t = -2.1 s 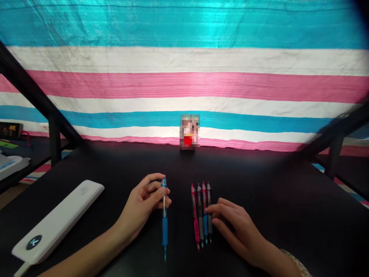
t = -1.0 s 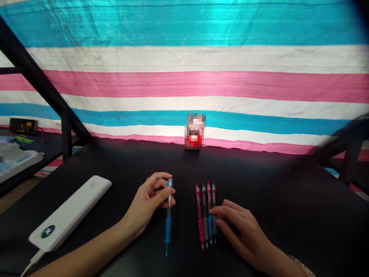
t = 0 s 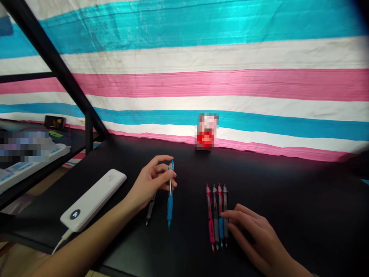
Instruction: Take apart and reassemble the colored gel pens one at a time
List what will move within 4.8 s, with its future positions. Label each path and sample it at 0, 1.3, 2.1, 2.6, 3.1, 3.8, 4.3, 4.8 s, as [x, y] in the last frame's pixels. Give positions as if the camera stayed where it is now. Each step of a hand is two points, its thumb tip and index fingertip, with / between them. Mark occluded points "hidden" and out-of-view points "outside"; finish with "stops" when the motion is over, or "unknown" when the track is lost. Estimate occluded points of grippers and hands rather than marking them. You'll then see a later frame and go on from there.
blue gel pen: [171, 195] [157, 203] [161, 193] stops
pink gel pen: [210, 217] [210, 217] [206, 213] [200, 219] [205, 218] [208, 215] [210, 206] [210, 206]
left hand: [176, 171]/[172, 160] [170, 185]/[170, 178] [202, 221]/[212, 218] [201, 216]/[202, 219] [200, 219]/[210, 217] [198, 218]/[202, 214] [188, 203]/[196, 200] [188, 202]/[195, 201]
right hand: [233, 225]/[222, 220] [231, 222]/[221, 218] [234, 219]/[225, 216] [233, 219]/[223, 215] [223, 226]/[221, 230] [231, 217]/[226, 220] [233, 212]/[231, 213] [235, 211]/[233, 220]

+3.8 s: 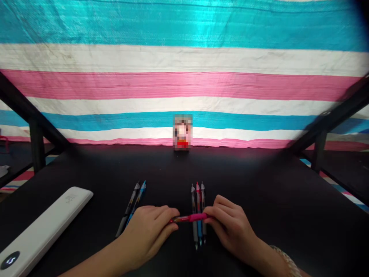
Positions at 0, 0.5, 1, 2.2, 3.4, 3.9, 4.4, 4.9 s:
pink gel pen: [186, 219] [187, 208] [187, 208] [185, 208] [192, 199] [192, 197] [188, 200] [189, 211]
left hand: [176, 224]/[180, 219] [164, 210]/[172, 206] [164, 209]/[171, 207] [164, 208]/[170, 208] [153, 190]/[155, 193] [151, 191]/[153, 194] [157, 194]/[159, 196] [171, 214]/[169, 214]
right hand: [207, 215]/[203, 219] [208, 209]/[207, 211] [210, 209]/[209, 217] [208, 208]/[210, 214] [220, 201]/[223, 204] [223, 201]/[226, 204] [220, 203]/[222, 206] [214, 208]/[215, 221]

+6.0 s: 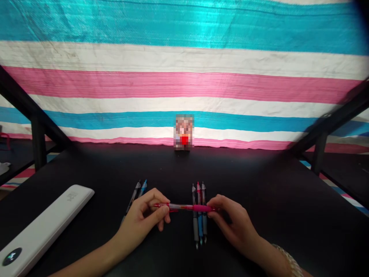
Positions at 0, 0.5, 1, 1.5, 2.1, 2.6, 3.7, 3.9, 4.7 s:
pink gel pen: [187, 207] [189, 211] [185, 215] [169, 205] [159, 224] [160, 220] [150, 202] [140, 196] [135, 220]
left hand: [171, 205]/[168, 208] [167, 210]/[170, 208] [170, 219]/[167, 213] [158, 191]/[159, 187] [161, 193]/[160, 184] [161, 193]/[160, 184] [150, 180]/[148, 172] [147, 175]/[145, 163] [153, 190]/[155, 178]
right hand: [210, 210]/[208, 210] [212, 208]/[220, 227] [207, 221]/[212, 237] [204, 224]/[203, 236] [205, 221]/[202, 231] stops

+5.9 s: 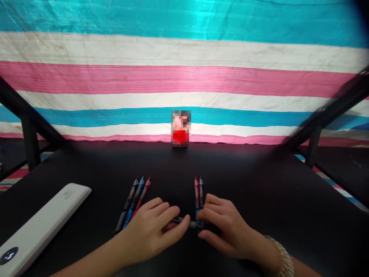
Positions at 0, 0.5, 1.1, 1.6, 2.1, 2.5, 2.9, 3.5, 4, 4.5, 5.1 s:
gray gel pen: [182, 221] [187, 220] [187, 214] [187, 200] [184, 200] [184, 200] [183, 200] [184, 199] [189, 192] [188, 193] [185, 202]
left hand: [176, 219]/[190, 219] [176, 223]/[189, 214] [174, 217]/[180, 211] [163, 205]/[172, 198] [164, 202]/[169, 198] [164, 202]/[169, 199] [163, 202]/[168, 199] [162, 200]/[166, 197] [152, 192]/[155, 191] [153, 192]/[157, 191] [167, 204]/[170, 201]
right hand: [199, 232]/[197, 225] [199, 225]/[200, 231] [207, 211]/[197, 212] [209, 200]/[205, 204] [207, 202]/[205, 201] [208, 200]/[207, 206] [207, 198]/[207, 208] [206, 199]/[209, 200] [222, 194]/[226, 196] [223, 195]/[226, 197] [210, 202]/[208, 204]

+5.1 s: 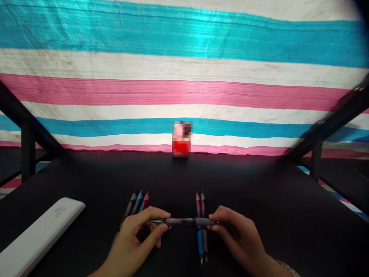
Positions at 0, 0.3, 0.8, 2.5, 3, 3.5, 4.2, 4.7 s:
gray gel pen: [186, 221] [184, 219] [184, 222] [165, 212] [157, 226] [154, 226] [152, 224] [145, 223]
left hand: [166, 224]/[170, 220] [166, 222]/[169, 219] [166, 220]/[169, 218] [155, 202]/[157, 199] [155, 200]/[155, 191] [155, 198]/[153, 187] [155, 196]/[153, 185] [155, 197]/[156, 183]
right hand: [214, 222]/[211, 224] [211, 225]/[209, 215] [211, 224]/[209, 226] [209, 238]/[200, 225] [212, 224]/[203, 223] [210, 223]/[203, 223] [211, 222]/[205, 225] [212, 221]/[204, 222]

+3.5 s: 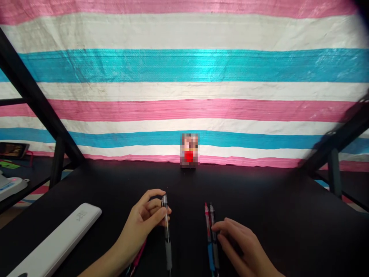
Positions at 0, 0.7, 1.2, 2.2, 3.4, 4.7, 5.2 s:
gray gel pen: [167, 233] [166, 230] [158, 230] [166, 208] stops
pink gel pen with blue grip: [209, 237] [209, 237] [209, 237] [211, 240] [199, 235] [196, 226] [196, 225]
left hand: [167, 206]/[165, 196] [168, 203]/[165, 193] [167, 205]/[167, 191] [205, 247]/[215, 243] [190, 235]/[197, 226] [180, 225]/[182, 223] [179, 223]/[182, 222]
right hand: [222, 234]/[214, 234] [222, 233]/[216, 236] [223, 233]/[214, 233] [230, 219]/[224, 216] [218, 240]/[215, 248] [223, 226]/[224, 244] [221, 227]/[222, 240]

